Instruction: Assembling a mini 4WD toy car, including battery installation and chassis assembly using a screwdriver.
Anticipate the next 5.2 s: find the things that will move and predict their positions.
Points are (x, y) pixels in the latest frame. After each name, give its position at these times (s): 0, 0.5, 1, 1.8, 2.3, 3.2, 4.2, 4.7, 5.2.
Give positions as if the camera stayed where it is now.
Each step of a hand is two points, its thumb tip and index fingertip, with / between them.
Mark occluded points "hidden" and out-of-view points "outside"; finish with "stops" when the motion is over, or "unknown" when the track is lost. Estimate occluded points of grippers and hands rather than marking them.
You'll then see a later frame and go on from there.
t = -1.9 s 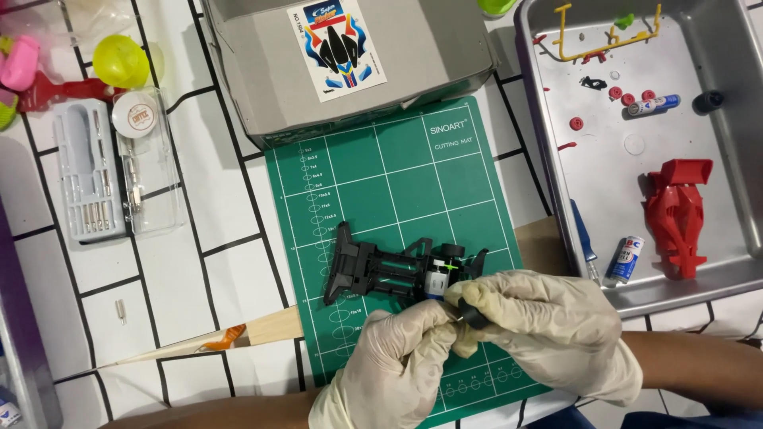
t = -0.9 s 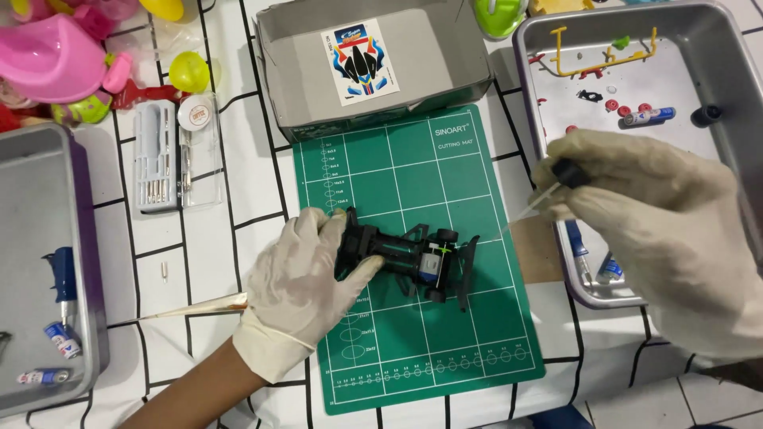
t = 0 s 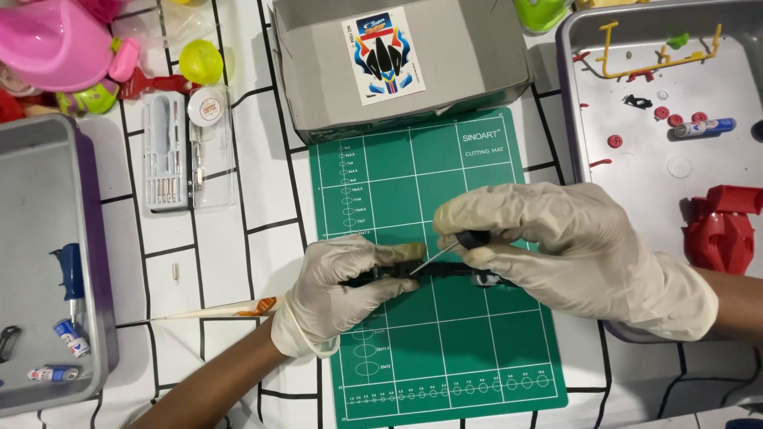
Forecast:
black toy car chassis: (423, 271) (422, 267) (436, 261) (422, 254) (420, 245) (413, 240) (439, 227) (449, 257) (401, 248)
black wheel with metal axle: (472, 238) (437, 236) (420, 184) (375, 210) (370, 201) (378, 214) hidden hidden hidden
black wheel: (758, 131) (758, 131) (758, 131) (758, 131) (758, 131) (758, 131) outside outside (493, 249)
left hand: (416, 285)/(415, 253) (411, 290)/(411, 253) (411, 285)/(411, 246) (385, 248)/(379, 225) (374, 241)/(357, 180) (373, 236)/(361, 187) (397, 259)/(406, 224) (441, 316)/(457, 270) (436, 296)/(450, 249)
right hand: (470, 255)/(483, 254) (443, 251)/(415, 215) (419, 209)/(392, 180) (381, 215)/(361, 204) (379, 204)/(360, 191) (387, 283)/(348, 182) outside outside (510, 285)/(510, 250)

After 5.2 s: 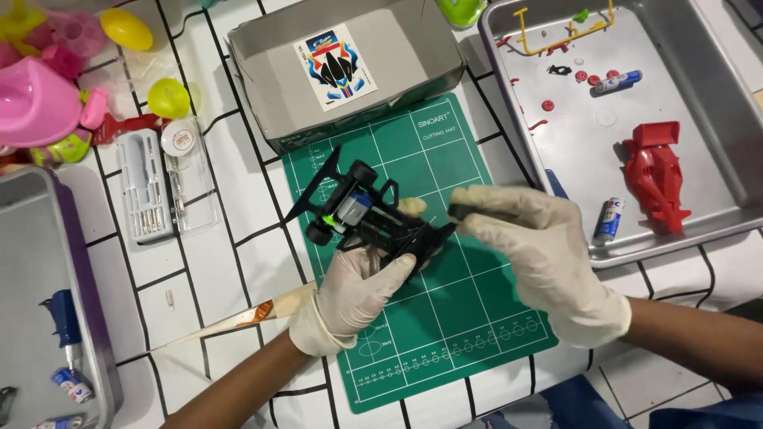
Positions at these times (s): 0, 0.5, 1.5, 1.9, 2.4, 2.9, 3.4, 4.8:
black toy car chassis: (376, 222) (367, 216) (364, 208) (363, 209) (358, 207) (345, 215) (348, 215) (339, 210)
black wheel: (459, 212) (432, 192) (423, 198) (419, 203) (415, 201) (395, 195) (397, 191) (388, 191)
left hand: (413, 255)/(419, 213) (407, 253)/(414, 221) (403, 237)/(417, 217) (401, 242)/(420, 223) (399, 239)/(411, 210) (386, 239)/(404, 218) (388, 242)/(404, 223) (381, 237)/(389, 261)
right hand: (472, 228)/(467, 200) (443, 211)/(435, 185) (434, 216)/(429, 196) (429, 224)/(426, 198) (422, 229)/(421, 192) (370, 274)/(395, 183) (374, 266)/(399, 178) (382, 261)/(393, 178)

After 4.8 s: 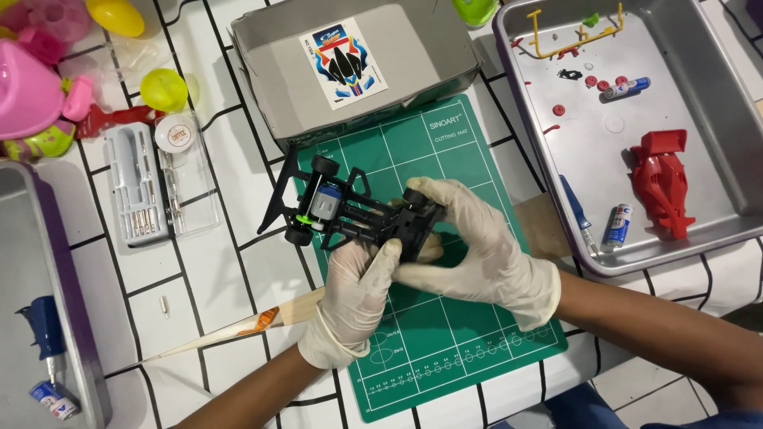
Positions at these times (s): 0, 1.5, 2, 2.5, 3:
black toy car chassis: (355, 214) (359, 223) (360, 228) (361, 234) (373, 229)
black wheel: (414, 198) (416, 195) (420, 197) (417, 206) (430, 217)
left hand: (398, 243)/(406, 268) (399, 248)/(407, 237) (402, 251)/(402, 231) (401, 257)/(398, 239) (414, 262)/(414, 240)
right hand: (400, 268)/(416, 184) (406, 273)/(418, 178) (404, 276)/(414, 178) (402, 275)/(412, 188) (452, 321)/(481, 179)

